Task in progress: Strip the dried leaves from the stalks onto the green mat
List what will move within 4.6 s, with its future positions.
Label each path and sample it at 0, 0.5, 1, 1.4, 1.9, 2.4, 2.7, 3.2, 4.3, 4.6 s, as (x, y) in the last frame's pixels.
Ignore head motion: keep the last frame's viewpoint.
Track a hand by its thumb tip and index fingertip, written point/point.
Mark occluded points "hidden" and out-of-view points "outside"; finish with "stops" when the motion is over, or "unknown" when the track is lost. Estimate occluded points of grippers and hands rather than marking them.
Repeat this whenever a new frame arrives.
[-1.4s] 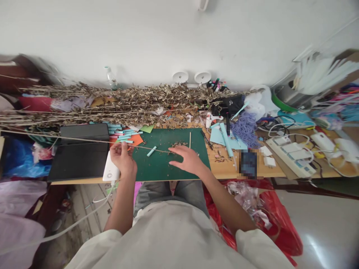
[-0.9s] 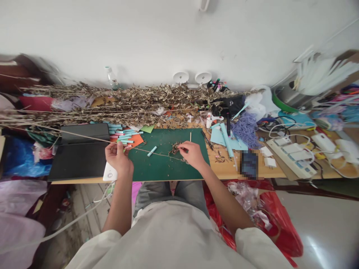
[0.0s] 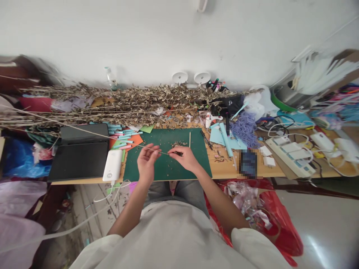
long dried stalk: (90, 132) (88, 154) (88, 148) (88, 155) (88, 151) (89, 154) (88, 151) (88, 156) (89, 150) (89, 148)
right hand: (170, 154)/(167, 154) (174, 151)/(171, 151) (171, 153)/(169, 148) (169, 155)/(167, 154) (180, 145)/(177, 146) (173, 153)/(170, 150) (179, 147)/(176, 145) (171, 153)/(167, 154) (173, 151)/(171, 152) (179, 154)/(176, 154)

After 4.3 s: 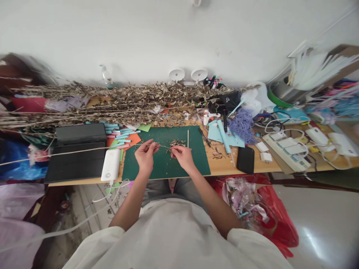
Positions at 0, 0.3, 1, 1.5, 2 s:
long dried stalk: (85, 150) (85, 148) (85, 146) (99, 77) (155, 105)
left hand: (155, 143)/(153, 140) (156, 143)/(154, 140) (164, 147)/(163, 144) (183, 170)/(186, 167) (167, 144)/(173, 145)
right hand: (172, 150)/(169, 150) (178, 152)/(174, 152) (181, 147)/(178, 140) (176, 154)/(171, 153) (209, 207)/(206, 212)

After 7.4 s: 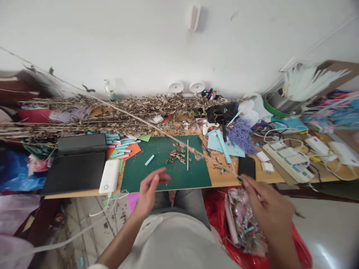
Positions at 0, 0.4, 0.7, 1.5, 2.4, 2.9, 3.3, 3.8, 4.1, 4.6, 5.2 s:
long dried stalk: (147, 123) (168, 153) (185, 172) (205, 198) (202, 193) (203, 196) (204, 197) (208, 197) (208, 194) (205, 187) (180, 170)
left hand: (158, 175)/(165, 169) (158, 147)/(164, 142) (179, 159)/(182, 158) (190, 169)/(191, 170) (175, 153)/(178, 154) (172, 153)/(175, 152) (168, 148)/(162, 144) (168, 144)/(172, 146) (171, 153)/(169, 147) (142, 154)/(146, 153) (182, 174)/(185, 169)
right hand: (246, 187)/(242, 177) (240, 235)/(233, 229) (238, 247)/(234, 246) (212, 209)/(212, 222) (224, 224)/(221, 220) (228, 233)/(223, 229) (230, 236)/(226, 230) (239, 246)/(233, 240) (235, 240)/(230, 235) (231, 230)/(226, 224) (196, 186)/(192, 185)

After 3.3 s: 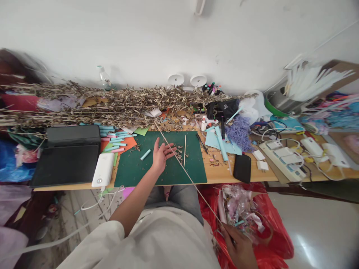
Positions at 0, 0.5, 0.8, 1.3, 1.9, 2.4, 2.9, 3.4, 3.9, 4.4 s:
long dried stalk: (199, 192) (203, 193) (203, 189) (201, 182) (177, 165) (133, 144) (118, 141) (116, 143) (114, 142) (112, 143)
left hand: (165, 143)/(159, 138) (166, 139)/(169, 141) (168, 148)/(166, 142) (138, 148)/(142, 147) (178, 170)/(181, 164) (139, 143)/(143, 142) (153, 151)/(153, 150) (149, 149)/(149, 150) (149, 149)/(149, 149) (143, 147)/(144, 149)
right hand: (222, 230)/(218, 224) (230, 239)/(225, 234) (226, 234)/(222, 229) (223, 224)/(219, 218) (192, 182)/(188, 180) (183, 164)/(182, 157) (162, 154)/(158, 151) (170, 146)/(168, 142) (166, 154)/(163, 154) (173, 143)/(169, 140)

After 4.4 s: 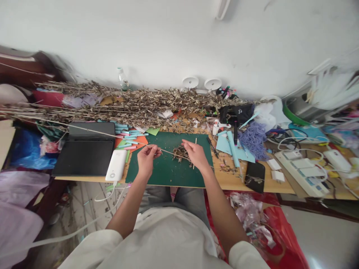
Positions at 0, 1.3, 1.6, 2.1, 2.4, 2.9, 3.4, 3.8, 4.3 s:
long dried stalk: (128, 140) (116, 137) (117, 134) (112, 135) (113, 139) (111, 144) (110, 141) (111, 139) (110, 142)
left hand: (157, 146)/(157, 147) (160, 150)/(158, 146) (171, 153)/(169, 150) (163, 150)/(162, 148) (159, 148)/(159, 150) (169, 154)/(168, 153) (163, 153)/(163, 153) stops
right hand: (185, 144)/(181, 141) (179, 158)/(176, 153) (176, 155)/(174, 153) (186, 148)/(184, 140) (177, 164)/(176, 152) (180, 155)/(178, 155) (186, 144)/(182, 146) (177, 157)/(175, 158) (180, 155)/(177, 157)

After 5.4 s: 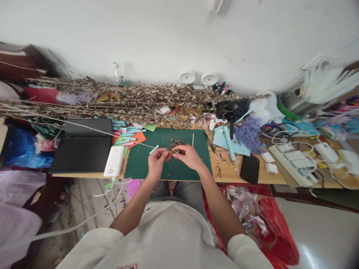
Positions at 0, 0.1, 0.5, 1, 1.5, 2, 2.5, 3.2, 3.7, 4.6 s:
long dried stalk: (109, 134) (109, 136) (107, 141) (103, 140) (99, 142) (97, 151) (98, 148) (96, 152) stops
left hand: (169, 152)/(167, 150) (167, 152)/(166, 151) (165, 151)/(163, 150) (161, 150)/(160, 149) (160, 150)/(159, 149) (156, 149)/(154, 148) (154, 147)/(152, 148) (155, 148)/(153, 148) (149, 146)/(148, 146) (147, 146)/(145, 146)
right hand: (174, 155)/(172, 153) (173, 154)/(172, 153) (173, 152)/(173, 152) (178, 142)/(177, 140) (174, 152)/(173, 151) (181, 142)/(179, 139) (179, 155)/(177, 152) (185, 141)/(183, 144) (185, 144)/(184, 139) (183, 149)/(182, 148)

